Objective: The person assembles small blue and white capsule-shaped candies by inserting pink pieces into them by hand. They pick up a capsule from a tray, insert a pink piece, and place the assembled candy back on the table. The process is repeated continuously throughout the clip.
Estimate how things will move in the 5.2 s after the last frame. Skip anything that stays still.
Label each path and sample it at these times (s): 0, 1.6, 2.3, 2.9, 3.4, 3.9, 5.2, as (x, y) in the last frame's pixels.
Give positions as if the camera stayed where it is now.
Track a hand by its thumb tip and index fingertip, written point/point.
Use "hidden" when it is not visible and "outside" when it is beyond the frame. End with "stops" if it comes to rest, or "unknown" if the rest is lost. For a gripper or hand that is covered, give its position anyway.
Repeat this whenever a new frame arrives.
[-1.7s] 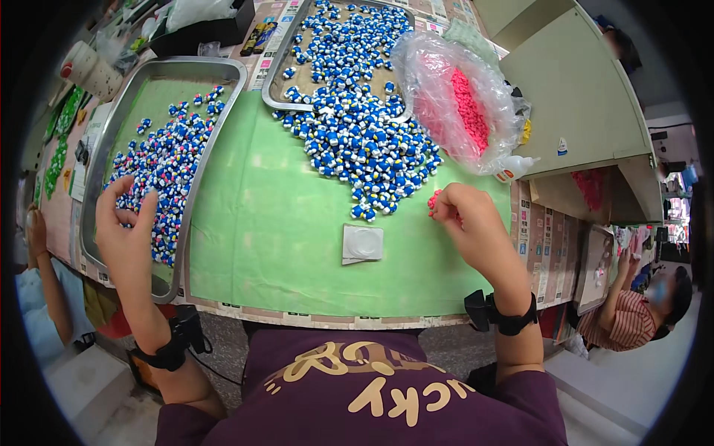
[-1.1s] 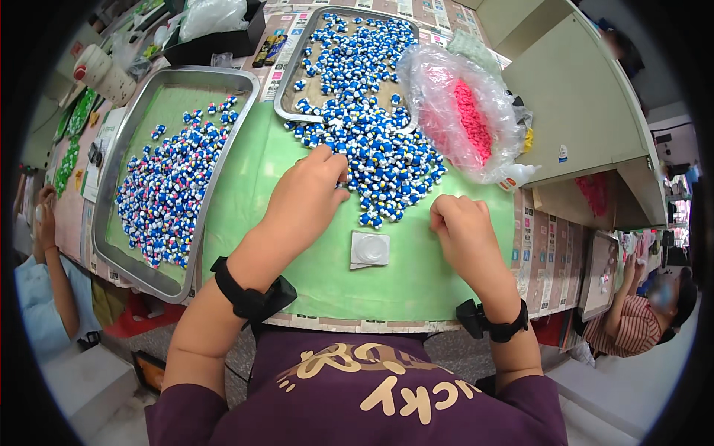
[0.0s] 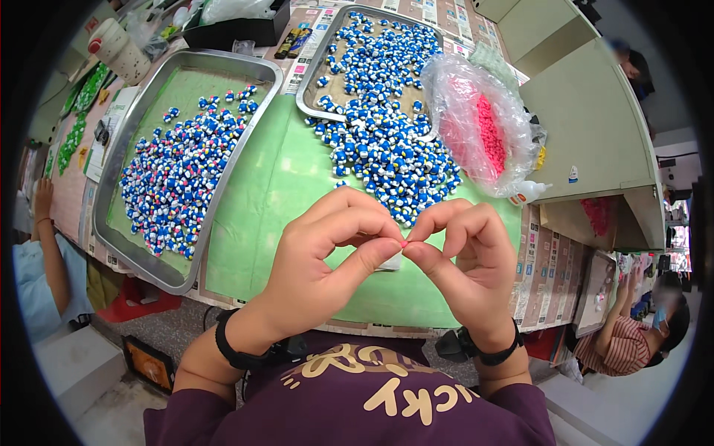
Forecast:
blue and white capsule candy: hidden (384, 213) (161, 180) hidden hidden hidden hidden
small pink piece: (404, 243) (389, 218) hidden hidden hidden hidden hidden
blue and white capsule candy: hidden hidden (337, 185) (339, 188) (356, 222) (394, 266) (333, 198)
left hand: (390, 247)/(395, 238) (378, 236)/(377, 202) (169, 178)/(161, 167) (339, 196)/(337, 184) (366, 228)/(370, 214) (396, 251)/(405, 244) (332, 210)/(341, 180)
right hand: (407, 250)/(442, 245) (399, 222)/(431, 230) (464, 214)/(472, 211) (456, 227)/(459, 225) (443, 235)/(441, 233) (420, 254)/(436, 251) (411, 243)/(402, 242)

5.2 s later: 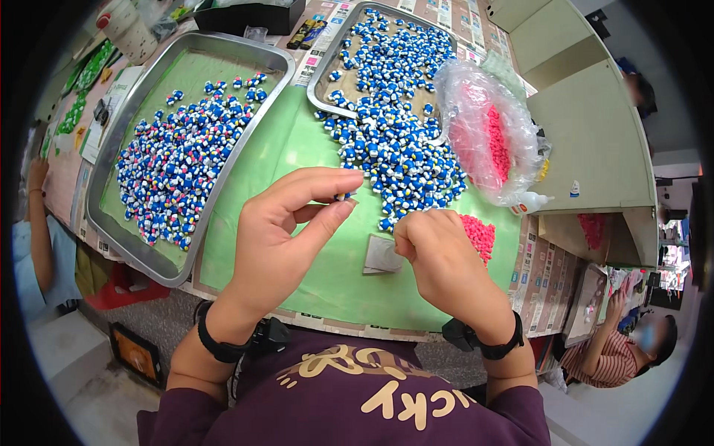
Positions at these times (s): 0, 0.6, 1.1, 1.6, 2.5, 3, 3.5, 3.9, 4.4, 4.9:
blue and white capsule candy: (344, 196) (399, 206) (399, 224) (186, 161) hidden hidden hidden hidden hidden hidden
blue and white capsule candy: hidden hidden hidden hidden (338, 174) (342, 212) (392, 247) (387, 249) (368, 226) (351, 204)
small pink piece: hidden hidden hidden hidden hidden hidden (426, 255) (427, 257) (414, 254) (403, 252)
left hand: (343, 209)/(354, 179) (391, 229)/(387, 194) (391, 241)/(395, 222) (189, 171)/(182, 162) (337, 184)/(338, 169) (352, 234)/(362, 204) (417, 256)/(424, 251) (415, 259)/(421, 253) (360, 222)/(376, 205) (350, 218)/(364, 189)
right hand: (416, 247)/(408, 245) (420, 218)/(453, 220) (407, 228)/(446, 222) (480, 221)/(487, 221) (461, 236)/(463, 236) (455, 232)/(458, 233) (436, 254)/(463, 268) (431, 261)/(457, 266) (428, 251)/(426, 251) (420, 253)/(426, 254)

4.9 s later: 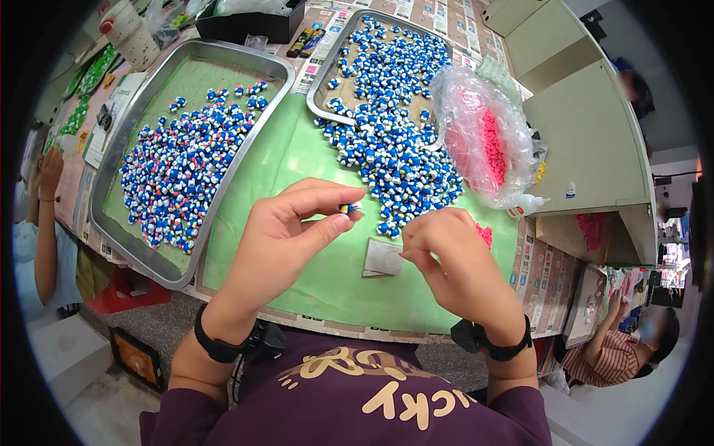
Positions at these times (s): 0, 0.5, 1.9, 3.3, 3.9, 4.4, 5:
blue and white capsule candy: (349, 207) (394, 218) hidden hidden hidden hidden hidden
small pink piece: (400, 254) (402, 226) hidden hidden hidden hidden hidden
blue and white capsule candy: hidden hidden (392, 232) (409, 234) (402, 237) (346, 177) (380, 204)
small pink piece: hidden hidden hidden (425, 261) (428, 262) (423, 252) (418, 242)
left hand: (349, 220)/(362, 193) (386, 237)/(385, 206) (377, 233)/(390, 229) (404, 270)/(413, 260) (405, 267)/(420, 255) (338, 203)/(358, 185) (373, 222)/(377, 186)
right hand: (418, 255)/(422, 255) (411, 230)/(445, 237) (456, 232)/(456, 233) (428, 261)/(469, 260) (436, 264)/(475, 255) (426, 253)/(430, 253) (424, 241)/(458, 237)

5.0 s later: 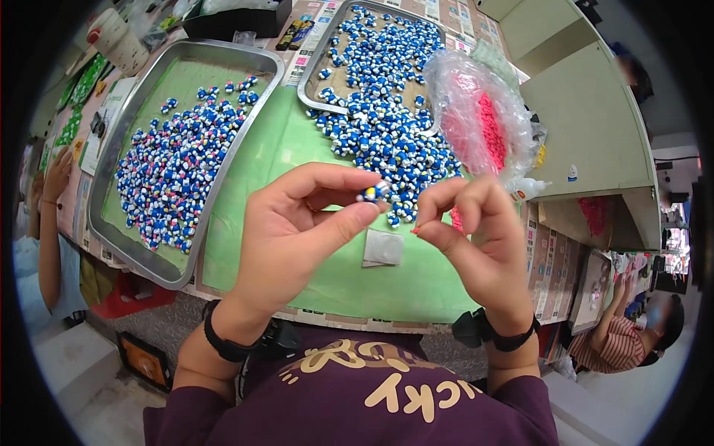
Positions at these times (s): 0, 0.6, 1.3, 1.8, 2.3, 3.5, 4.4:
blue and white capsule candy: (374, 193) (407, 206) hidden hidden hidden hidden hidden
small pink piece: (415, 231) (413, 210) hidden hidden hidden hidden hidden
left hand: (367, 212)/(369, 175) (396, 228)/(400, 204) (151, 176)/(144, 163) (365, 153)/(376, 132) (338, 164)/(350, 153) (398, 252)/(404, 252) (361, 212)/(372, 186)
right hand: (421, 230)/(457, 224) (414, 212)/(462, 214) (470, 210)/(471, 205) (469, 221)/(471, 215) (455, 225)/(456, 221) (427, 264)/(439, 265) (423, 244)/(429, 241)

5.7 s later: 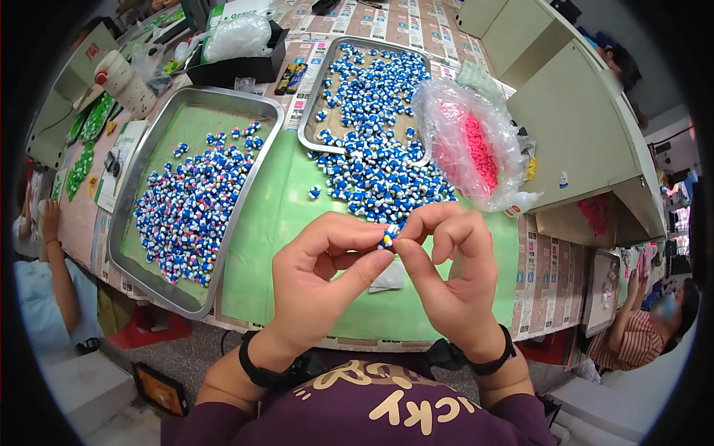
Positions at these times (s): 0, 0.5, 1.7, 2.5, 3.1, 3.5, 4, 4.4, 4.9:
blue and white capsule candy: (388, 235) (220, 213) hidden hidden hidden hidden hidden hidden hidden
blue and white capsule candy: (315, 192) (315, 192) (402, 244) (369, 232) (344, 224) (377, 224) (397, 228) (323, 217) hidden
small pink piece: hidden hidden hidden (417, 247) (412, 253) (409, 256) (402, 233) hidden hidden
left hand: (383, 260)/(378, 237) (218, 220)/(210, 216) (399, 249)/(404, 236) (403, 255)/(412, 244) (347, 238)/(357, 208) (372, 242)/(369, 212) (394, 251)/(389, 224) (318, 231)/(314, 219) (206, 197)/(192, 187)
right hand: (400, 246)/(431, 249) (460, 242)/(471, 238) (422, 259)/(439, 257) (426, 260)/(446, 261) (418, 267)/(416, 263) (417, 256)/(443, 256) (409, 236)/(440, 243) (448, 229)/(475, 226) (449, 242)/(448, 243)

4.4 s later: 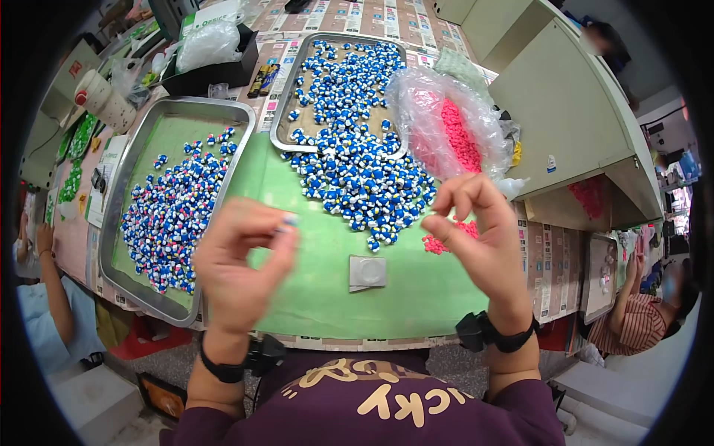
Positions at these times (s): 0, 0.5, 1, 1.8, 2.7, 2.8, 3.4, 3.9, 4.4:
blue and white capsule candy: hidden hidden hidden hidden (321, 230) (329, 234) (366, 233) (246, 214) hidden
small pink piece: hidden hidden hidden (385, 253) hidden hidden (371, 239) hidden hidden
left hand: (286, 235)/(280, 224) (182, 208)/(168, 200) (333, 212)/(334, 193) (378, 250)/(387, 246) (320, 247)/(328, 209) (327, 248)/(331, 211) (365, 255)/(354, 221) (249, 224)/(240, 215) (227, 209)/(217, 194)
right hand: (422, 224)/(452, 219) (431, 235)/(430, 236) (428, 236)/(420, 236) (394, 262)/(409, 265) (395, 271)/(388, 272) (398, 269)/(393, 270) (381, 242)/(408, 251) (454, 202)/(475, 203) (448, 208)/(450, 206)

